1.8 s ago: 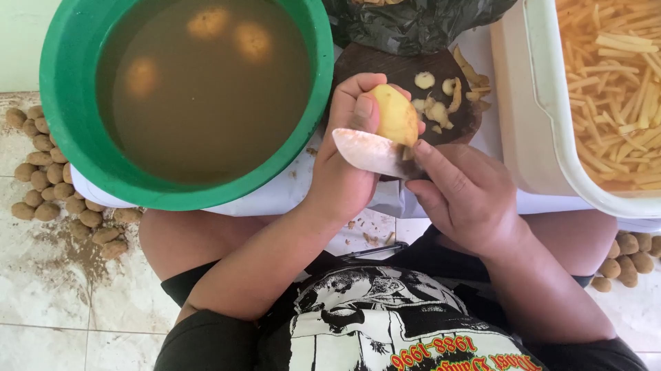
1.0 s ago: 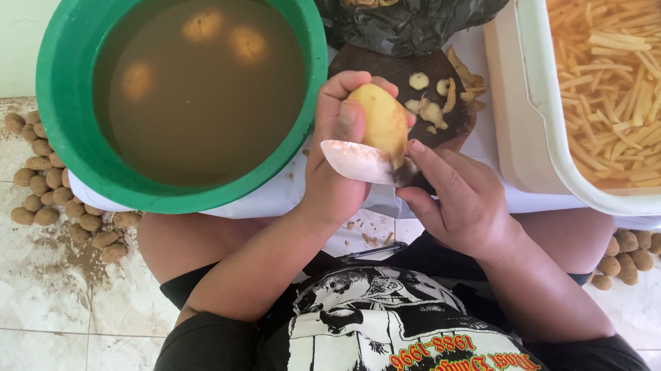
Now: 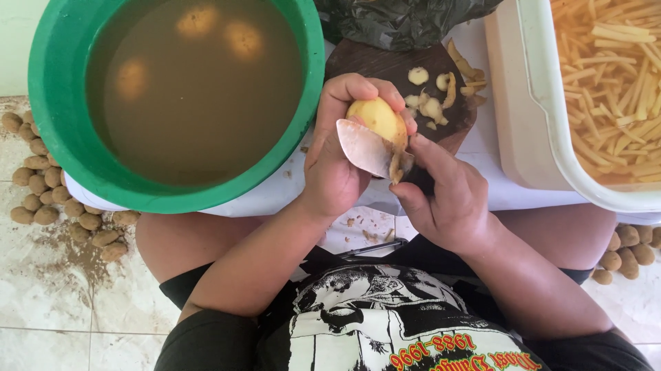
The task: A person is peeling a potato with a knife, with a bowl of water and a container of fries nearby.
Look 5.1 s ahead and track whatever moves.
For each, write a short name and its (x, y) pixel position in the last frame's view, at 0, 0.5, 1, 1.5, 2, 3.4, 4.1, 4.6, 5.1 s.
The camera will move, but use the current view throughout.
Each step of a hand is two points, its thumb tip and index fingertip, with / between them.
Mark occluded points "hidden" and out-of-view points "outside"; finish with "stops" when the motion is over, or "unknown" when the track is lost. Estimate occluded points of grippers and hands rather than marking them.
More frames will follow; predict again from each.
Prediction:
partly peeled potato: (378, 124) (372, 128) (372, 123) (383, 131) (356, 125) (360, 119) (366, 118) (370, 128) (388, 145)
kitchen knife with black handle: (379, 155) (370, 156) (365, 159) (379, 150) (435, 98) (437, 96) (395, 160) (432, 100) (416, 111)
left hand: (353, 120)/(371, 100) (346, 123)/(367, 115) (332, 109)/(356, 99) (323, 135)/(365, 115) (290, 113)/(339, 93) (325, 93)/(345, 83) (325, 94)/(348, 76) (354, 113)/(356, 66) (405, 149)/(402, 82)
right hand: (397, 189)/(423, 140) (389, 185)/(405, 144) (389, 189)/(404, 143) (397, 190)/(416, 154) (440, 141)/(431, 103) (437, 147)/(480, 90) (415, 187)/(441, 128) (439, 144)/(482, 94) (430, 144)/(464, 94)

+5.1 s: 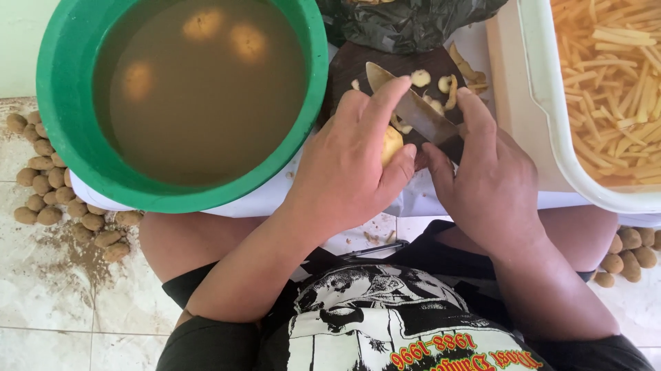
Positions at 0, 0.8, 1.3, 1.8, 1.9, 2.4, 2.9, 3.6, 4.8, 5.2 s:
partly peeled potato: (390, 145) (366, 102) (367, 111) (381, 118) (383, 123) (383, 127) (381, 133) (371, 135) (362, 134) (371, 143)
kitchen knife with black handle: (418, 111) (383, 157) (378, 159) (384, 160) (383, 164) (381, 175) (375, 191) (377, 190) (373, 192) (368, 193)
left hand: (408, 149)/(404, 83) (339, 82)/(359, 65) (317, 81)/(360, 85) (331, 97)/(364, 92) (338, 103)/(366, 94) (352, 99)/(370, 92) (363, 109)/(376, 93) (345, 113)/(364, 97) (330, 114)/(351, 95) (343, 136)/(366, 109)
right hand: (432, 144)/(466, 95) (411, 188)/(421, 160) (406, 185)/(420, 157) (406, 185)/(422, 141) (407, 189)/(417, 147) (406, 198)/(414, 163) (401, 211)/(403, 175) (403, 215)/(422, 154) (396, 216)/(417, 158) (394, 216)/(422, 165)

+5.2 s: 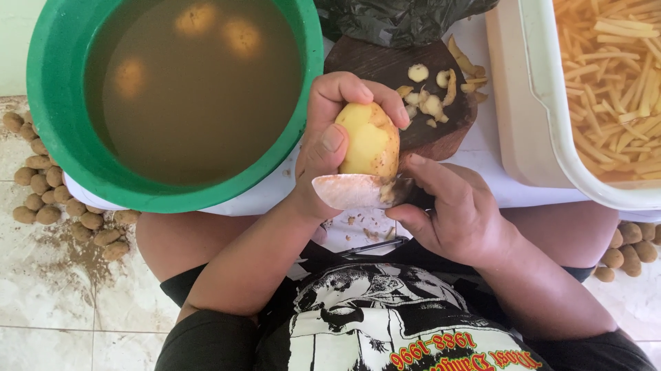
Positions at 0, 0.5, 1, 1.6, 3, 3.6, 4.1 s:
partly peeled potato: (368, 141) (368, 104) (342, 96) (340, 92) (357, 107) (359, 114) (350, 96)
kitchen knife with black handle: (367, 192) (383, 148) (416, 89) (417, 90) (369, 139) (419, 89) (424, 84)
left hand: (339, 135)/(363, 106) (337, 105)/(349, 77) (305, 90)/(323, 55) (299, 82)/(322, 50) (336, 110)/(353, 75) (327, 102)/(357, 70) (316, 81)/(337, 52)
right hand: (393, 215)/(421, 163) (407, 189)/(435, 142) (425, 141)/(446, 94) (427, 146)/(445, 87) (402, 177)/(401, 151) (429, 151)/(439, 108) (432, 144)/(460, 88)

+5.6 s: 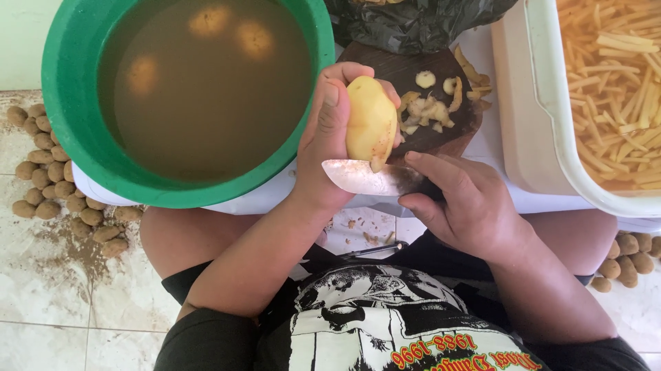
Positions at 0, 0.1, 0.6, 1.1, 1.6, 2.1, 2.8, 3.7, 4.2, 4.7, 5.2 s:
partly peeled potato: (370, 120) (371, 119) (383, 126) (383, 154) (368, 125) (355, 94) (354, 95) (353, 118) (351, 126) stops
kitchen knife with black handle: (382, 179) (382, 179) (372, 172) (405, 155) (425, 77) (438, 68) (397, 140) (399, 149) (403, 162) stops
left hand: (334, 89)/(368, 82) (335, 90)/(369, 82) (352, 109)/(380, 90) (363, 155)/(385, 116) (334, 117)/(362, 81) (363, 109)/(353, 27) (371, 147)/(357, 50) (376, 158)/(367, 87) (375, 181)/(374, 87) (375, 174)/(369, 95) (377, 173)/(368, 95)
right hand: (405, 201)/(420, 156) (405, 202)/(419, 155) (401, 199)/(406, 164) (413, 199)/(432, 150) (431, 131)/(443, 77) (445, 129)/(460, 84) (438, 172)/(434, 142) (436, 178)/(437, 150) (444, 185)/(441, 158) (438, 184)/(437, 160) (433, 184)/(436, 161)

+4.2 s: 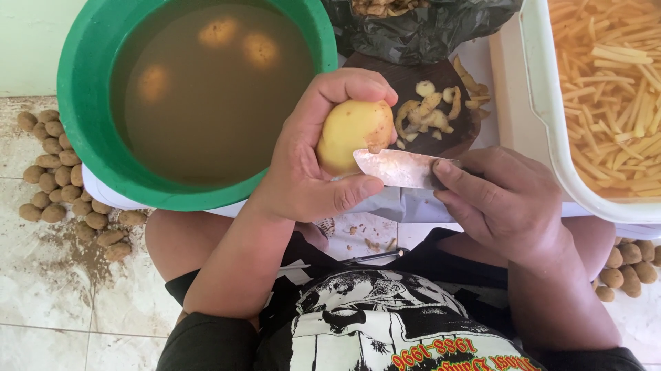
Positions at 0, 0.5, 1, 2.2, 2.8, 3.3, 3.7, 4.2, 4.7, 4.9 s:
partly peeled potato: (354, 134) (351, 137) (354, 136) (332, 152) (378, 134) (397, 129) (386, 105) (363, 103) stops
kitchen knife with black handle: (404, 169) (404, 168) (404, 168) (387, 177) (477, 138) (510, 79) (484, 65) (422, 125) (379, 157) (376, 162)
left hand: (377, 186)/(376, 98) (376, 180)/(371, 105) (378, 179)/(370, 105) (359, 182)/(330, 142) (411, 166)/(372, 100) (416, 160)/(408, 102) (384, 114)/(374, 66) (351, 96)/(349, 55) (338, 104)/(344, 59) (339, 104)/(343, 60)
right hand: (444, 192)/(441, 166) (438, 191)/(437, 167) (434, 191)/(436, 168) (406, 206)/(415, 178) (476, 165)/(493, 119) (436, 110)/(482, 71) (433, 111)/(462, 63) (432, 173)/(445, 142) (411, 185)/(415, 160) (410, 186)/(410, 163)

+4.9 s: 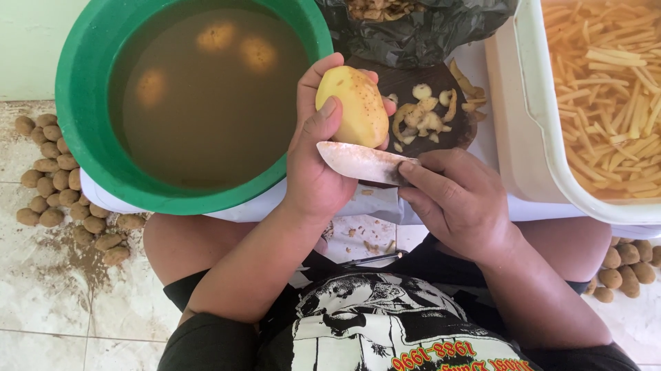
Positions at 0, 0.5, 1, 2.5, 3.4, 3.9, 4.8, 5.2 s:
partly peeled potato: (354, 107) (379, 122) (360, 120) (373, 139) (378, 140) (376, 153) (356, 140) (354, 130)
kitchen knife with black handle: (372, 165) (379, 160) (369, 167) (368, 176) (366, 158) (378, 152) (411, 82) (417, 94)
left hand: (335, 108)/(338, 64) (370, 134)/(377, 90) (344, 124)/(351, 81) (360, 135)/(366, 118) (360, 135)/(375, 120) (363, 152)/(386, 125) (340, 142)/(358, 107) (334, 126)/(355, 94)
right hand: (406, 189)/(406, 166) (407, 188)/(423, 158) (401, 193)/(410, 168) (396, 203)/(413, 162) (393, 190)/(403, 158) (399, 192)/(424, 141) (432, 135)/(446, 88) (428, 140)/(452, 82)

